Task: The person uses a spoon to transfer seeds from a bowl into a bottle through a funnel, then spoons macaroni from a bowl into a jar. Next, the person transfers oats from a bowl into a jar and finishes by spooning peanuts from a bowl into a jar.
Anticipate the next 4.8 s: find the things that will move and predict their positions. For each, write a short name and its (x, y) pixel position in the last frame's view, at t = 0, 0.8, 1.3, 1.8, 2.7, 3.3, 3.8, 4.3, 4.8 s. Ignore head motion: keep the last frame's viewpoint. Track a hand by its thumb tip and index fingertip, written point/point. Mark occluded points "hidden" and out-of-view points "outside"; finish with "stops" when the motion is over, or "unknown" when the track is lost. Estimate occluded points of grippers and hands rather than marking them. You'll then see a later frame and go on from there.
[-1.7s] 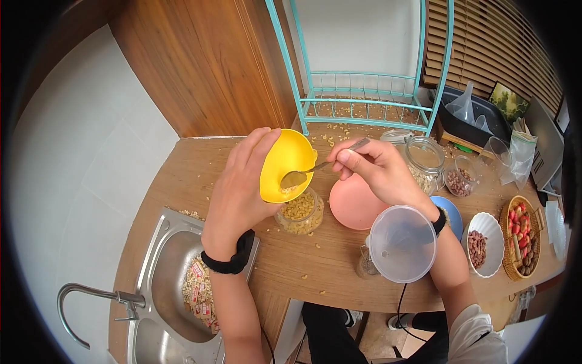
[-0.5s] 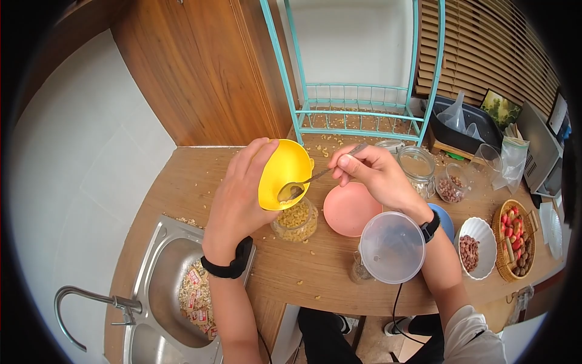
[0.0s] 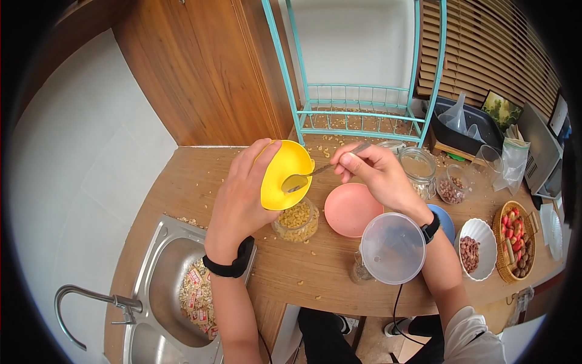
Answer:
yellow bowl: (286, 174) (285, 175) (263, 163) (259, 164) (265, 167) (256, 188) (264, 188) stops
metal spoon: (324, 169) (324, 175) (332, 158) (331, 157) (332, 149) (358, 130) (499, 179) (522, 263) (513, 260)
small round jar of macaroni: (296, 220) (296, 220) (296, 220) (296, 220) (296, 220) (296, 220) (296, 220) (301, 221) (304, 259)
right hand: (344, 157)/(333, 162) (344, 159)/(335, 170) (350, 147)/(339, 153) (350, 146)/(339, 151) (358, 138)/(343, 144) (396, 124)/(378, 126) (527, 189)/(517, 185) (540, 273)/(532, 274) (534, 263)/(524, 266)

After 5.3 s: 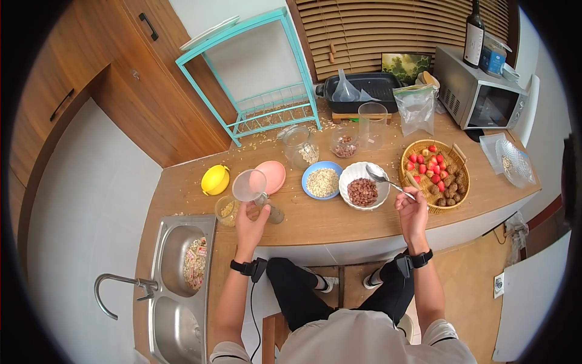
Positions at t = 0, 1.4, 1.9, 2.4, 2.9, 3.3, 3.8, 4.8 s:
metal spoon: (392, 184) (397, 182) (395, 182) (396, 182) (398, 185) (391, 190) (394, 191) (387, 168)
small glass bottle of seeds: (271, 211) (246, 154) (257, 156) (259, 167) (256, 173) stops
clear plastic funnel: (250, 186) (225, 129) (242, 127) (243, 140) (238, 149) stops
left hand: (269, 208)/(257, 198) (243, 144)/(238, 142) (256, 144)/(251, 143) (258, 158)/(252, 157) (253, 179)/(234, 167) (336, 205)/(334, 195) (346, 200)/(341, 190) (320, 197)/(322, 203)
right hand: (422, 191)/(408, 191) (412, 195)/(402, 202) (410, 194)/(402, 202) (407, 197)/(399, 204) (385, 206)/(395, 204) (374, 217)/(390, 214) (382, 211)/(393, 213) (397, 180)/(392, 191)

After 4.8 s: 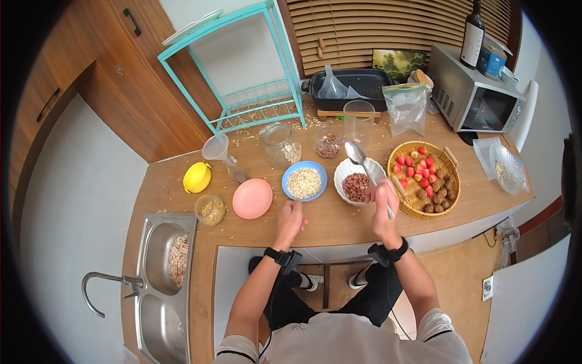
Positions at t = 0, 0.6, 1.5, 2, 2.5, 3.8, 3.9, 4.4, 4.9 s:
metal spoon: (368, 174) (320, 122) (328, 123) (336, 118) (335, 121) (319, 150) (318, 151) stops
shallow blue bowl of oats: (305, 181) (303, 180) (299, 185) (299, 185) (299, 185) (299, 185) (299, 185) (292, 197) (292, 205)
clip-top glass jar of oats: (282, 146) (282, 146) (282, 146) (286, 146) (299, 156) (306, 170) stops
left hand: (299, 199)/(301, 205) (291, 195)/(294, 206) (283, 151)/(261, 135) (295, 142)/(269, 120) (305, 157)/(286, 128) (279, 235)/(264, 232) (283, 239)/(274, 239) (286, 237)/(287, 244) (291, 240)/(290, 243)
right hand: (379, 188)/(373, 198) (345, 106)/(337, 132) (345, 105)/(341, 131) (356, 103)/(347, 130) (353, 104)/(346, 132) (319, 131)/(323, 152) stops

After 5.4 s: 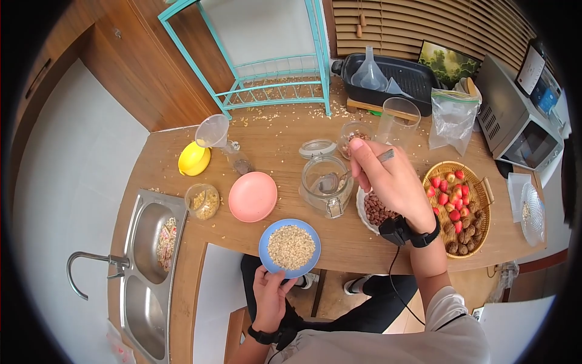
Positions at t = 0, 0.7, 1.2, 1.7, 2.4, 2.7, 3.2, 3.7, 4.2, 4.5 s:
metal spoon: (349, 174) (386, 140) (397, 117) (383, 105) (360, 116) (360, 119) (357, 118) (357, 120) (358, 119) (356, 123)
shallow blue bowl of oats: (289, 248) (271, 221) (314, 127) (323, 118) (314, 116) (311, 122) (312, 128) stops
left hand: (280, 272)/(275, 266) (237, 247)/(244, 228) (271, 127)/(284, 128) (288, 109)/(295, 115) (285, 105)/(291, 114) (284, 111)/(288, 120) (291, 112)/(296, 123) (288, 111)/(295, 119) stops
right hand: (359, 140)/(362, 176) (427, 109)/(406, 143) (451, 107)/(420, 126) (424, 88)/(399, 115) (386, 92)/(373, 120) (390, 93)/(375, 123) (373, 108)/(367, 123) (363, 116)/(366, 120) (353, 127)/(362, 121) (353, 130)/(358, 124)

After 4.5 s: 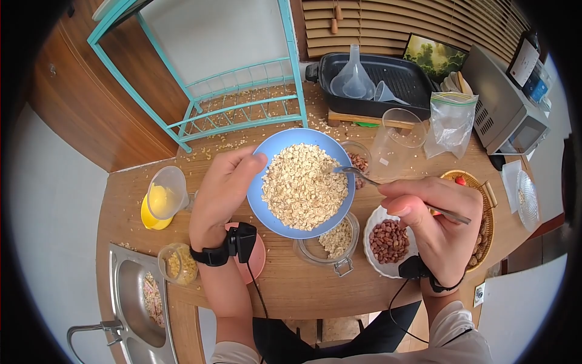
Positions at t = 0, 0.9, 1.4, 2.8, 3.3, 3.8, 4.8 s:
metal spoon: (389, 189) (386, 206) (386, 212) (392, 211) (392, 180) (379, 172) (380, 184)
left hand: (262, 157)/(273, 161) (264, 159)/(275, 158) (265, 159)/(276, 156) (263, 158)/(273, 164) (260, 161)/(269, 174) (260, 161)/(268, 177) (249, 158)/(259, 172)
right hand: (387, 204)/(390, 188) (385, 207)/(386, 202) (383, 206)/(386, 210) (405, 195)/(394, 209) (414, 175)/(395, 180) (400, 168)/(384, 173) (400, 181)/(381, 185)

